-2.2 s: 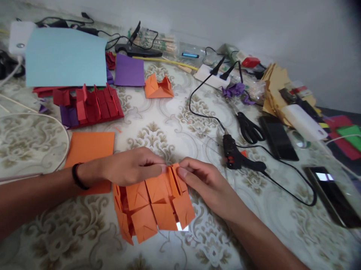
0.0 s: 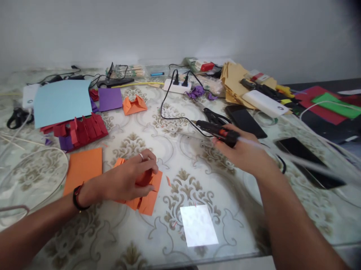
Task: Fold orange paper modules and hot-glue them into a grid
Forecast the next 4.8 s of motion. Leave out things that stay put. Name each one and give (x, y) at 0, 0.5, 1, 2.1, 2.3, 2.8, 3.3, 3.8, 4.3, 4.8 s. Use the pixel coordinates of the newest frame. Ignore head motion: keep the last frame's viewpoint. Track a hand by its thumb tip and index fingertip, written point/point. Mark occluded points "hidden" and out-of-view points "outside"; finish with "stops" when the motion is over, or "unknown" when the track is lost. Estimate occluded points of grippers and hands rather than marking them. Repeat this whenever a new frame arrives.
black hot glue gun: (221, 133) (204, 171) (190, 185) (190, 183) (190, 181) (191, 175) (190, 175) (198, 173) (205, 156) (205, 154)
left hand: (149, 187)/(156, 177) (145, 181)/(155, 176) (147, 179)/(155, 176) (148, 179)/(157, 176) (147, 178)/(157, 175) (145, 179)/(156, 174) (145, 178)/(157, 174) (146, 179)/(157, 174) (152, 188)/(159, 175) (154, 181)/(157, 182)
right hand: (213, 141)/(213, 136) (190, 175)/(196, 178) (181, 190)/(187, 189) (179, 185)/(189, 186) (180, 183)/(191, 184) (179, 176)/(190, 181) (180, 177)/(190, 180) (185, 176)/(194, 179) (189, 162)/(202, 164) (192, 160)/(202, 163)

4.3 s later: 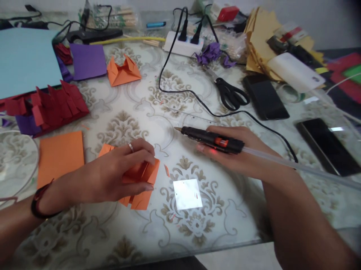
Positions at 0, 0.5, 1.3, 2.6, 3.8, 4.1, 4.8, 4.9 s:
orange folded paper grid: (132, 175) (131, 178) (123, 176) (121, 152) (119, 153) stops
black hot glue gun: (214, 141) (215, 140) (210, 136) (203, 143) stops
left hand: (146, 182)/(155, 167) (147, 174)/(151, 175) (154, 175)/(157, 167) (124, 175)/(126, 179) (127, 171)/(128, 178) (124, 171)/(126, 179) (125, 182)/(127, 187) (125, 183)/(126, 188)
right hand: (193, 149)/(208, 151) (197, 147)/(210, 150) (212, 142)/(208, 137) (139, 175)/(140, 176) (134, 174)/(136, 176) (139, 172)/(140, 175) (143, 178)/(141, 183) (143, 179)/(141, 182)

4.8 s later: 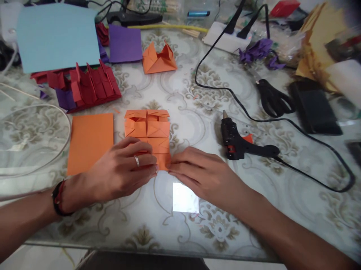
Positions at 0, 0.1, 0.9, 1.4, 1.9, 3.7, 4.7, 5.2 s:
black hot glue gun: (240, 145) (240, 145) (240, 145) (241, 144) (296, 130) (205, 173) (216, 169) (213, 175)
left hand: (153, 171)/(154, 176) (153, 171)/(153, 177) (148, 174)/(155, 178) (142, 169)/(150, 175) (140, 170)/(147, 174) unknown
right hand: (173, 169)/(168, 175) (172, 171)/(167, 173) (166, 180)/(164, 177) (245, 150)/(239, 137) (247, 135)/(251, 135) (187, 173)/(196, 179) (204, 170)/(217, 177) (197, 177)/(214, 183)

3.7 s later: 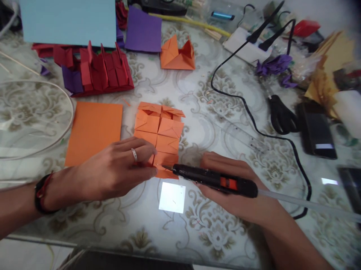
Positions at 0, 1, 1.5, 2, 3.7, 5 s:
black hot glue gun: (217, 181) (227, 178) (225, 184) (259, 164) (239, 153) (239, 153)
right hand: (196, 179)/(206, 186) (213, 177)/(227, 186) (208, 184)/(226, 192) (233, 165)/(243, 169) (177, 174)/(165, 165) (173, 166)/(175, 164)

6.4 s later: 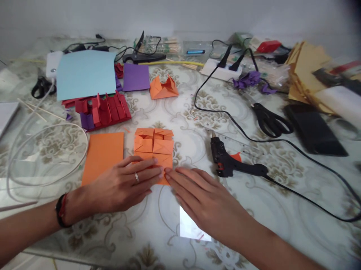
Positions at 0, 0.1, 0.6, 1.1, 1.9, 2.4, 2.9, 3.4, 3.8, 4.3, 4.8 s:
left hand: (149, 186)/(163, 178) (144, 189)/(160, 179) (141, 191)/(159, 178) (145, 192)/(160, 178) (143, 191)/(161, 179) (140, 186)/(155, 176) (138, 188)/(154, 181) (144, 189)/(159, 178) (143, 186)/(154, 178) (137, 177)/(149, 174) (130, 225)/(172, 226)
right hand: (179, 192)/(166, 178) (180, 195)/(166, 180) (173, 201)/(160, 181) (177, 194)/(162, 183) (174, 193)/(161, 180) (181, 191)/(170, 183) (182, 190)/(168, 184) (179, 191)/(166, 177) (181, 190)/(168, 179) (179, 188)/(168, 178) (188, 216)/(172, 202)

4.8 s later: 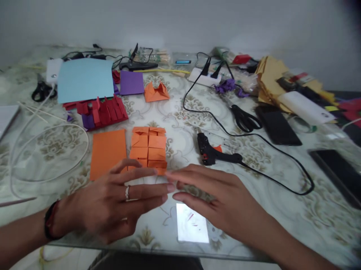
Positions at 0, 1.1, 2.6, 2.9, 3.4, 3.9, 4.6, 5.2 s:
left hand: (132, 204)/(166, 199) (132, 210)/(171, 209) (134, 226)/(180, 225) (135, 221)/(177, 222) (147, 228)/(181, 222) (147, 230)/(181, 226) (143, 205)/(172, 198) (142, 184)/(157, 170)
right hand: (178, 189)/(165, 179) (179, 186)/(176, 191) (179, 204)/(184, 207) (178, 196)/(181, 199) (199, 155)/(209, 181) (171, 184)/(170, 190) (181, 168)/(181, 177) (173, 176)/(161, 174)

